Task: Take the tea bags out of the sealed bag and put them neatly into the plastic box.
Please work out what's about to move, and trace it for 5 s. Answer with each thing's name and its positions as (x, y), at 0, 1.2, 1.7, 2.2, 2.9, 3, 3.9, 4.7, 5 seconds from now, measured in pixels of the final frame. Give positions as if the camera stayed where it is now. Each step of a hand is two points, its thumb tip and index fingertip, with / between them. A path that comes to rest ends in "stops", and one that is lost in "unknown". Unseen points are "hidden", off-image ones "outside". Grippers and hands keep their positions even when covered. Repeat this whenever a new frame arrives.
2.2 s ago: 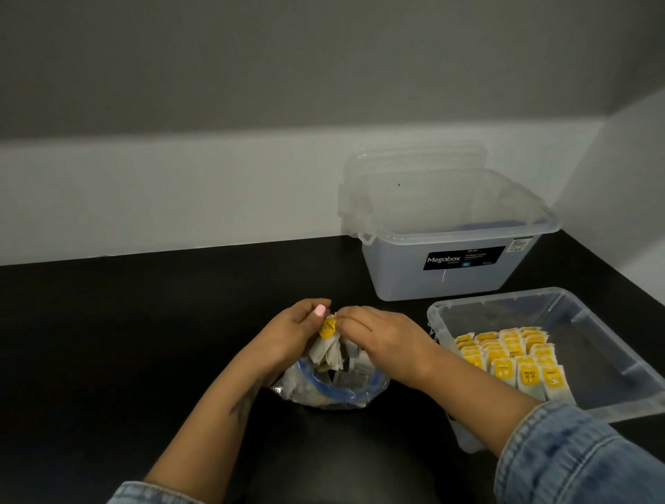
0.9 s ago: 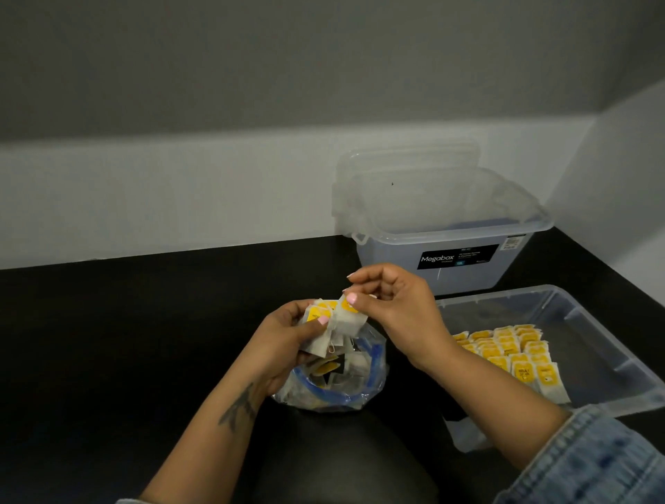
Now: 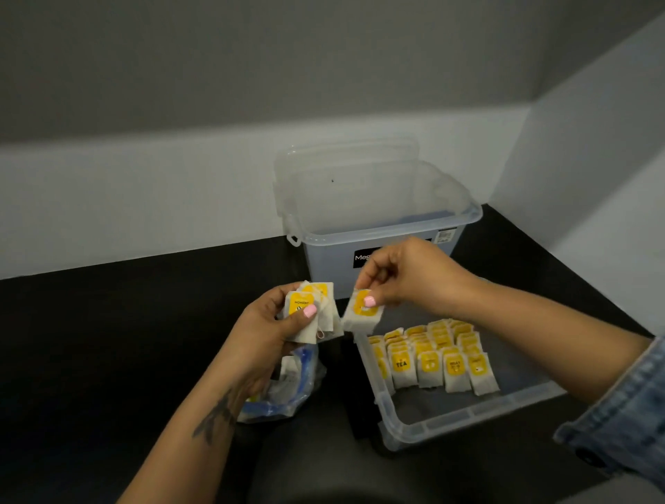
tea bag with yellow tag: (362, 312) (441, 382) (448, 376) stops
tea bag with yellow tag: (332, 322) (361, 314) (374, 306) (382, 307) (410, 322) (416, 340) (409, 379) (422, 372) (422, 372)
tea bag with yellow tag: (323, 302) (354, 294) (373, 294) (363, 297) (370, 296) (362, 294) (360, 294) (387, 295) (414, 316)
tea bag with yellow tag: hidden hidden hidden hidden hidden hidden hidden (363, 299) (347, 290)
tea bag with yellow tag: (301, 317) (321, 314) (339, 313) (332, 316) (338, 315) (332, 314) (331, 316) (341, 319) (325, 309)
left hand: (314, 303)/(314, 280) (331, 302)/(330, 280) (353, 302)/(352, 279) (344, 304)/(345, 282) (348, 301)/(347, 280) (339, 299)/(336, 279) (339, 303)/(336, 283) (351, 309)/(353, 289) (334, 299)/(333, 277)
right hand: (358, 302)/(354, 292) (428, 361)/(422, 358) (370, 331)/(351, 294) (380, 317)/(366, 301) (403, 318)/(401, 316) (408, 340)/(406, 337) (410, 364)/(411, 359) (379, 288)/(380, 287) (405, 312)/(405, 310)

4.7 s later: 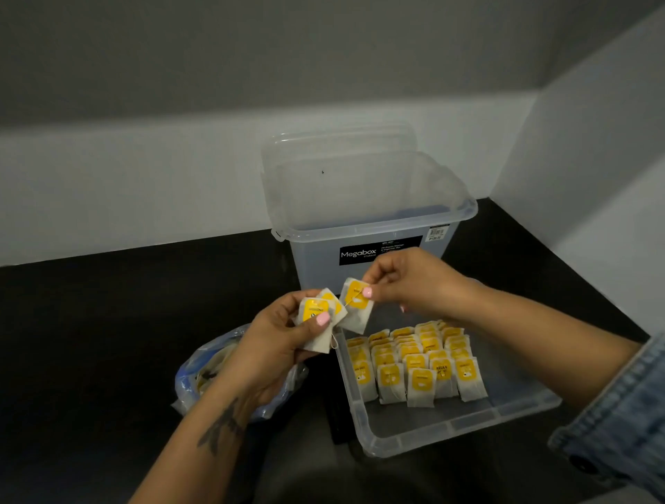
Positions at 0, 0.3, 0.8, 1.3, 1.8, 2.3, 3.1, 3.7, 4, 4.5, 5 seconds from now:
tea bag with yellow tag: (355, 304) (387, 327) (371, 392) stops
tea bag with yellow tag: (332, 307) (317, 295) (321, 302) (329, 300) (354, 301) (397, 340) (377, 411) stops
tea bag with yellow tag: (315, 324) (301, 313) (305, 320) (313, 318) (336, 318) (313, 315) (314, 324) (333, 329) (361, 333) (409, 395) (397, 399)
left hand: (326, 314)/(329, 292) (308, 302)/(310, 278) (311, 311)/(311, 288) (318, 307)/(319, 286) (345, 310)/(349, 283) (316, 304)/(317, 276) (317, 312)/(317, 286) (340, 319)/(334, 288) (371, 337)/(356, 295) (349, 330)/(343, 300) (322, 322)/(319, 294)
right hand: (358, 291)/(358, 290) (386, 317)/(385, 316) (372, 375)/(363, 373) (367, 366)/(372, 358) (355, 301)/(353, 303) (397, 330)/(399, 329) (370, 379)/(364, 380) (352, 313)/(354, 317) (360, 319)/(359, 316) (401, 378)/(399, 374) (396, 383)/(388, 375)

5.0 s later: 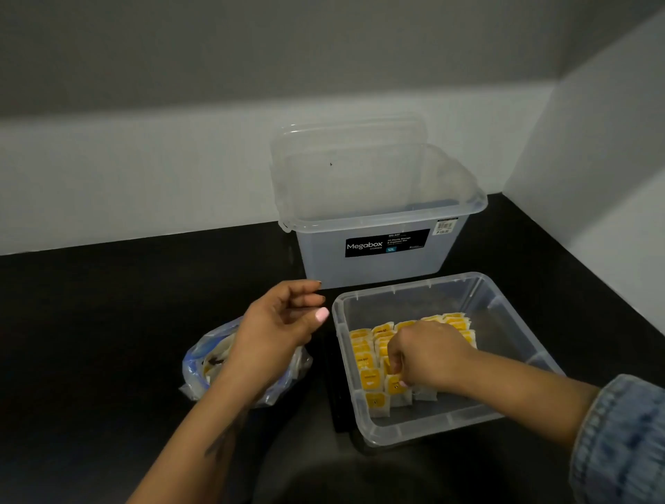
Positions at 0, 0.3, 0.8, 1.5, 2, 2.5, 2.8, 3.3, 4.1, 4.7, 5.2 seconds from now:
tea bag with yellow tag: hidden hidden hidden hidden (221, 336) (235, 289) (349, 294) (465, 357) (450, 377) (459, 377) (459, 377)
tea bag with yellow tag: hidden hidden hidden hidden (233, 350) (245, 325) (277, 315) (335, 309) (357, 313) (384, 308) (449, 339)
left hand: (324, 310)/(322, 282) (229, 319)/(237, 312) (219, 366)/(230, 328) (218, 372)/(228, 326) (234, 356)/(235, 337) (244, 335)/(247, 307) (275, 325)/(277, 298) (333, 322)/(335, 296) (355, 323)/(355, 298) (384, 321)/(380, 298) (401, 329)/(394, 289)
right hand: (397, 374)/(390, 367) (377, 349)/(379, 337) (240, 360)/(241, 346) (240, 371)/(240, 341) (247, 332)/(246, 328) (277, 283)/(268, 285) (371, 288)/(369, 293) (452, 352)/(448, 345) (438, 366)/(443, 361) (422, 329)/(414, 309) (458, 335)/(453, 328)

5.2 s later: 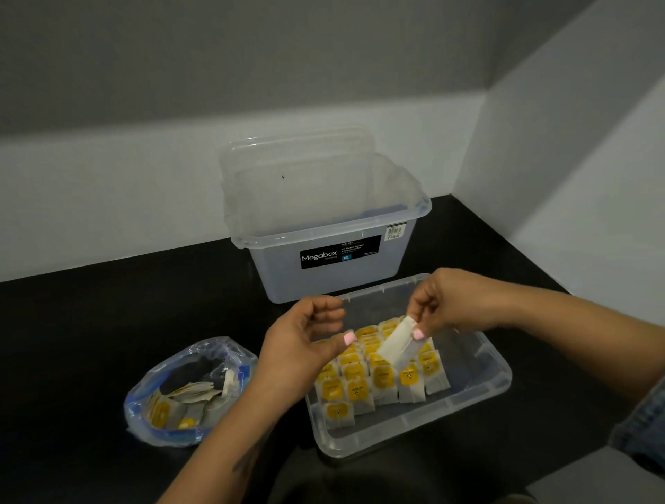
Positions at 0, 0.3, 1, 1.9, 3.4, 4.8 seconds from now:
tea bag with yellow tag: (402, 342) (383, 326) (429, 346) (437, 380) hidden (420, 375)
left hand: (354, 338)/(344, 299) (398, 363)/(391, 324) (371, 334)/(360, 290) (352, 336)/(348, 296) (332, 346)/(342, 305) (161, 388)/(160, 349)
right hand: (409, 337)/(405, 331) (388, 318)/(378, 302) (418, 335)/(412, 333) (431, 352)/(418, 356) (428, 392)/(402, 399) (209, 411)/(208, 382)

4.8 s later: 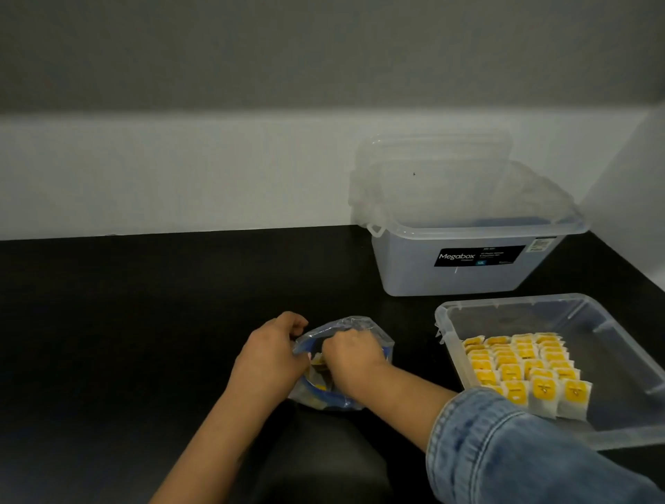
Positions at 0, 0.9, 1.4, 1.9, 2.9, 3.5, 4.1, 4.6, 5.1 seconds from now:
tea bag with yellow tag: hidden (375, 311) (390, 275) (457, 263) (553, 407) (551, 400) stops
tea bag with yellow tag: hidden (383, 283) (378, 289) (404, 284) (450, 293) (546, 337) (578, 345) (597, 402) (582, 410)
left hand: (311, 351)/(309, 316) (358, 328)/(370, 289) (381, 293)/(385, 270) (401, 297)/(401, 271) (444, 307)/(447, 284) (535, 345)/(528, 297) (557, 347)/(550, 306) (554, 337)/(564, 299) (552, 345)/(558, 303)
right hand: (342, 383)/(335, 356) (368, 299)/(370, 313) (397, 274)/(401, 285) (463, 263)/(468, 262) (542, 382)/(542, 385) (540, 332)/(523, 306) (593, 339)/(561, 322) (590, 382)/(605, 387) (581, 379)/(575, 375)

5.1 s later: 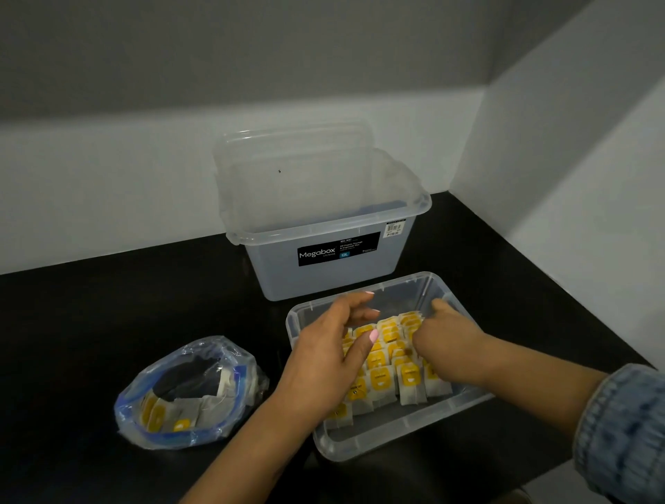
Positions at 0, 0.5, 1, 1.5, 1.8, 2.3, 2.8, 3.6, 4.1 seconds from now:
left hand: (377, 332)/(376, 291) (371, 331)/(375, 289) (368, 331)/(373, 289) (368, 329)/(373, 287) (366, 328)/(372, 286) (340, 321)/(346, 286) (241, 309)/(247, 275) (152, 406)/(133, 369) (148, 403)/(142, 364)
right hand: (433, 350)/(430, 347) (423, 396)/(418, 394) (420, 397)/(414, 395) (416, 394)/(421, 390) (416, 396)/(419, 391) (406, 401)/(395, 402) (396, 392)/(384, 395) (187, 407)/(162, 381) (178, 413)/(170, 395)

